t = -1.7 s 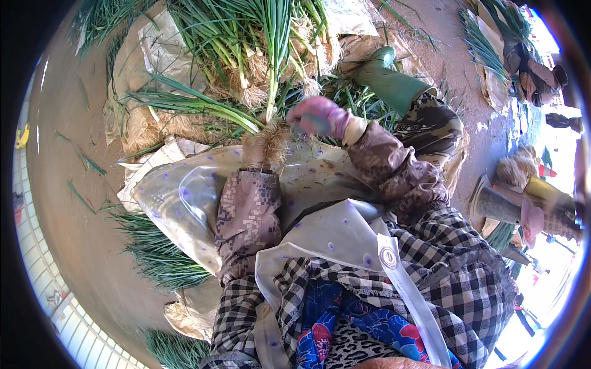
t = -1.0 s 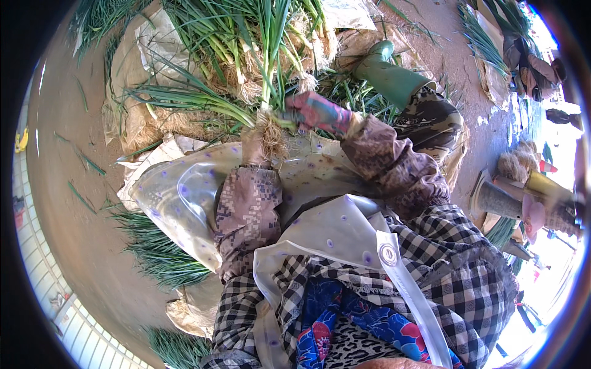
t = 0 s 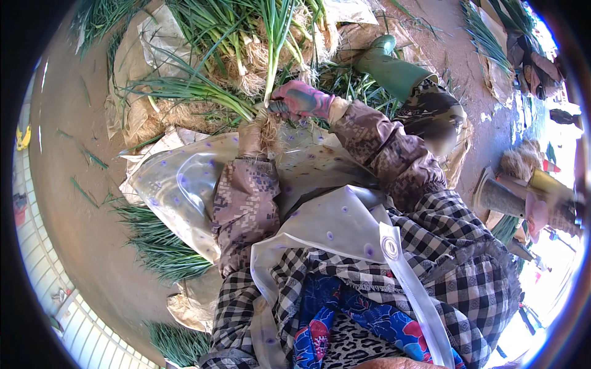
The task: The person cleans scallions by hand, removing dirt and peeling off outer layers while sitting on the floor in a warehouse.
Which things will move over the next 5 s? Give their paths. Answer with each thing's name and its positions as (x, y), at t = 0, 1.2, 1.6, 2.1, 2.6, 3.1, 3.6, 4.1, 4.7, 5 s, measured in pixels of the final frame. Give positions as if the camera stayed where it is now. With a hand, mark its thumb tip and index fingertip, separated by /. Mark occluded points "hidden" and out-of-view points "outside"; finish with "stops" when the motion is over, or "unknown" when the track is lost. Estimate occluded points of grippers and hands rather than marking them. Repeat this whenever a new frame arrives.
bunch of scallions: (254, 89) (266, 83) (273, 75) (276, 59) (286, 59) (301, 54) (291, 62) (248, 69) (274, 69) (283, 69)
left hand: (263, 110)/(266, 110) (292, 125)/(290, 121) (299, 127)/(282, 114) (287, 114)/(284, 104) (288, 115)/(288, 106) (284, 115)/(284, 104) (299, 127)/(290, 117) (252, 112)/(258, 106) (287, 123)/(282, 111) (289, 119)/(296, 114)
right hand: (277, 100)/(269, 98) (367, 8)/outside (296, 70)/(286, 52) (271, 44)/(271, 40) (313, 37)/(306, 34) (327, 7)/(318, 2) (296, 79)/(297, 81) (384, 48)/(388, 42) (289, 63)/(284, 63) (283, 49)/(281, 48)

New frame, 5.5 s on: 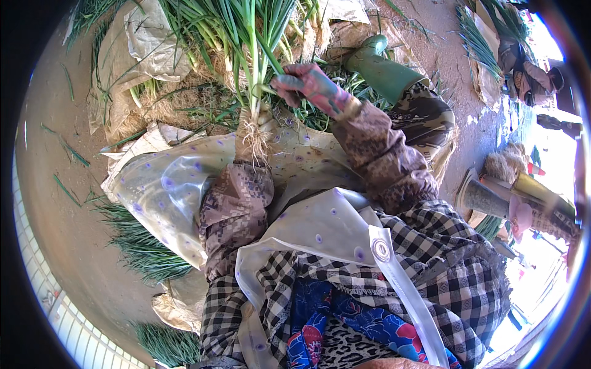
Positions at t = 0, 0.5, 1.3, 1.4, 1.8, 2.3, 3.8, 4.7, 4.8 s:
bunch of scallions: (254, 70) (262, 66) (277, 66) (248, 56) (221, 70) (218, 87) (122, 93) (220, 88) (223, 91)
left hand: (246, 108)/(265, 108) (253, 102)/(284, 93) (293, 122)/(295, 116) (257, 110)/(265, 96) (245, 102)/(253, 95) (253, 105)/(256, 103) (167, 97)/(182, 69) (261, 112)/(267, 107) (269, 114)/(273, 111)
right hand: (283, 80)/(280, 84) (378, 94)/(378, 82) (304, 71)/(297, 72) (329, 47)/(320, 47) (293, 74)/(294, 77) (279, 93)/(276, 93) (329, 61)/(335, 49) (265, 57)/(260, 68) (251, 56)/(248, 64)

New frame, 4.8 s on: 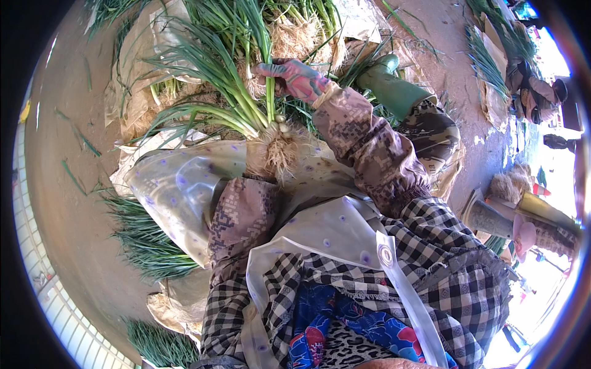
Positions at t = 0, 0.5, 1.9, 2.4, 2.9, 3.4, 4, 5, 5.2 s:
bunch of scallions: (235, 100) (229, 103) (176, 118) (227, 95) (225, 102) (227, 103) (225, 103) (230, 101) (235, 103)
left hand: (278, 124)/(282, 121) (263, 122)/(268, 120) (212, 122)/(215, 107) (271, 119)/(275, 114) (272, 122)/(272, 119) (270, 116)/(275, 118) (273, 126)/(271, 122) (278, 124)/(272, 117) (294, 119)/(290, 116)
right hand: (265, 67)/(261, 75) (288, 89)/(285, 90) (258, 66)/(255, 64) (289, 112)/(286, 111) (279, 56)/(276, 57) (352, 107)/(348, 105) (275, 122)/(274, 116) (281, 122)/(282, 120) (312, 166)/(311, 162)

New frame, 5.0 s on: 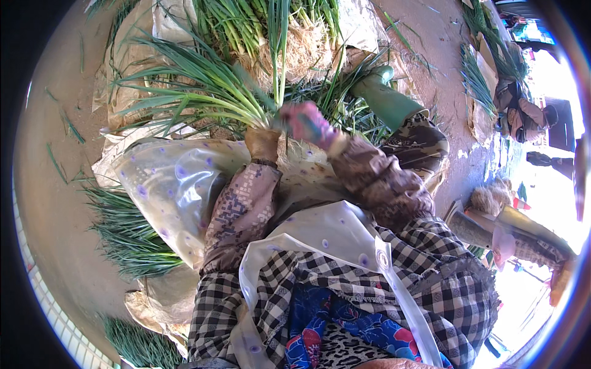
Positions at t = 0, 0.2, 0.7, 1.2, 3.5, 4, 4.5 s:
bunch of scallions: (226, 96) (231, 98) (228, 92) (198, 97) hidden (228, 96) (227, 101)
left hand: (272, 123)/(267, 116) (289, 119)/(285, 117) (261, 118)/(268, 115) (253, 117)/(255, 107) unknown
right hand: (280, 122)/(280, 119) (309, 168)/(307, 164) (269, 95)/(265, 92) (262, 86)/(262, 82) (298, 53)/(291, 59) (281, 123)/(278, 122) (302, 82)/(294, 83)

